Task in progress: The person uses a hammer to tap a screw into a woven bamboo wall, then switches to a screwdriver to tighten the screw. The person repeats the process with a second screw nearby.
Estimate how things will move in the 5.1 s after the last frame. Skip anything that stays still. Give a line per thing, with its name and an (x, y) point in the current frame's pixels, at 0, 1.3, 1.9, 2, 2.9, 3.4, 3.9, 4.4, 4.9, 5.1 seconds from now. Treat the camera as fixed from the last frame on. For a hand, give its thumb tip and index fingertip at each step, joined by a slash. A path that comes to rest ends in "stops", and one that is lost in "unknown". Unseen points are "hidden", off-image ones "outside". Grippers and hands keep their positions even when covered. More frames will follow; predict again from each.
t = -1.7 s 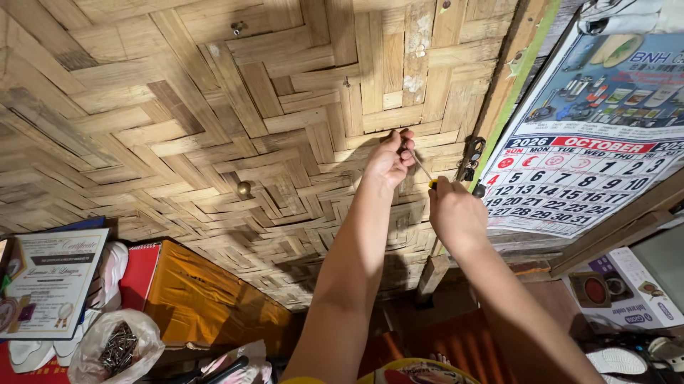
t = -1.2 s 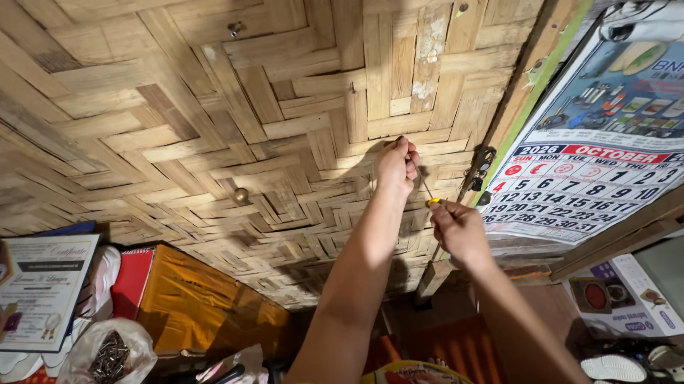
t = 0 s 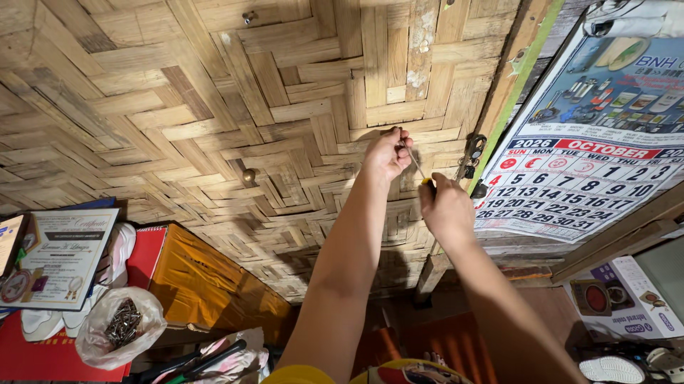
right hand: (425, 186)/(432, 183) (417, 195)/(417, 197) (419, 190)/(420, 191) (418, 189)/(420, 190) (418, 189)/(421, 189) (421, 190)/(422, 193) (419, 181)/(422, 179) (417, 185)/(420, 183) (429, 192)/(435, 183) (430, 192)/(434, 180)

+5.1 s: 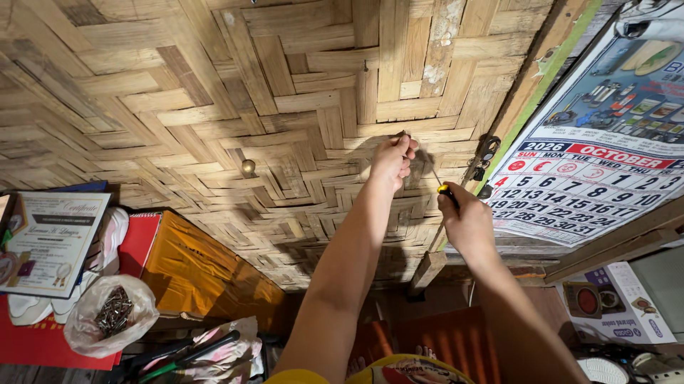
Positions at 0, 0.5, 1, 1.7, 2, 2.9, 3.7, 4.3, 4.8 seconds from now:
yellow and black screwdriver: (442, 188) (436, 170) (431, 164) (414, 144) (411, 157) (438, 179) stops
left hand: (406, 135)/(413, 146) (397, 136)/(404, 148) (399, 136)/(404, 147) (395, 132)/(397, 136) (394, 139)/(399, 139) (408, 133)/(413, 145) (407, 126)/(412, 134) stops
right hand: (441, 196)/(445, 183) (436, 177)/(436, 171) (436, 178)/(442, 160) (412, 152)/(406, 168) (415, 161)/(406, 163) (438, 186)/(435, 195) (440, 185)/(447, 173) (438, 190)/(449, 176) (449, 199)/(449, 171)

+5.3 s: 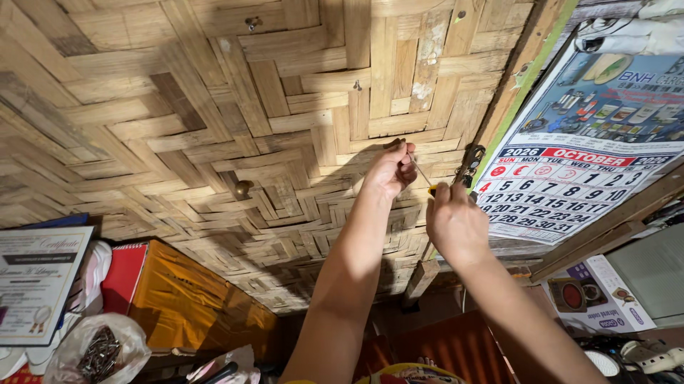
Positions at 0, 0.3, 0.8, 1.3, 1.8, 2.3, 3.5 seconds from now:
yellow and black screwdriver: (433, 189) (438, 188) (422, 194) (417, 197) (413, 195) (421, 197) (424, 191)
left hand: (403, 142)/(412, 149) (403, 139)/(409, 148) (403, 135)/(403, 145) (405, 140)/(401, 151) (403, 139)/(398, 150) (395, 142)/(401, 150) (400, 146)/(409, 149)
right hand: (434, 202)/(442, 193) (439, 196)/(445, 195) (425, 198)/(424, 206) (421, 200)/(414, 210) (412, 196)/(408, 207) (421, 204)/(431, 197) (422, 197)/(435, 190)

